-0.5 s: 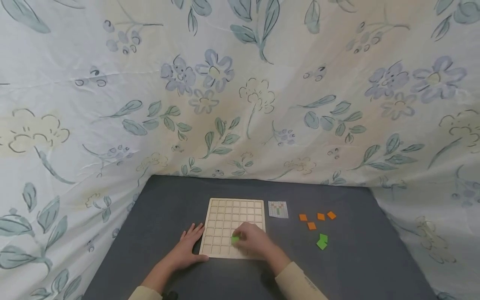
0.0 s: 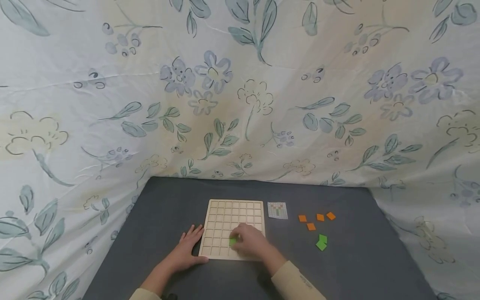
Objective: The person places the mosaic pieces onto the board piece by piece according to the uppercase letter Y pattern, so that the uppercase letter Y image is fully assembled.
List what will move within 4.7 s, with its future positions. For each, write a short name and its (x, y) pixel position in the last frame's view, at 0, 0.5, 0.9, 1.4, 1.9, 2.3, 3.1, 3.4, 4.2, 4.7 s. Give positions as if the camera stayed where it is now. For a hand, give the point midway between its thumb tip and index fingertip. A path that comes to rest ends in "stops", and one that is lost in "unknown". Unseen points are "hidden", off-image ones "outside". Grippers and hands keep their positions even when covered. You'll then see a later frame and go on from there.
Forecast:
right hand: (233, 245) (236, 239) (243, 233) (258, 231) (270, 232) (280, 232) (300, 230) (304, 230) (321, 232) (332, 241)

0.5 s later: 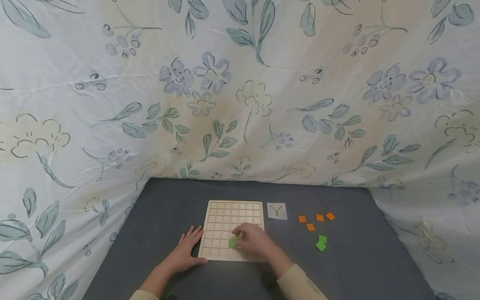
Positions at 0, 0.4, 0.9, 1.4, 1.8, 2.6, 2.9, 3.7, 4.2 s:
right hand: (235, 240) (243, 234) (257, 232) (269, 233) (279, 232) (300, 231) (303, 231) (320, 233) (331, 241)

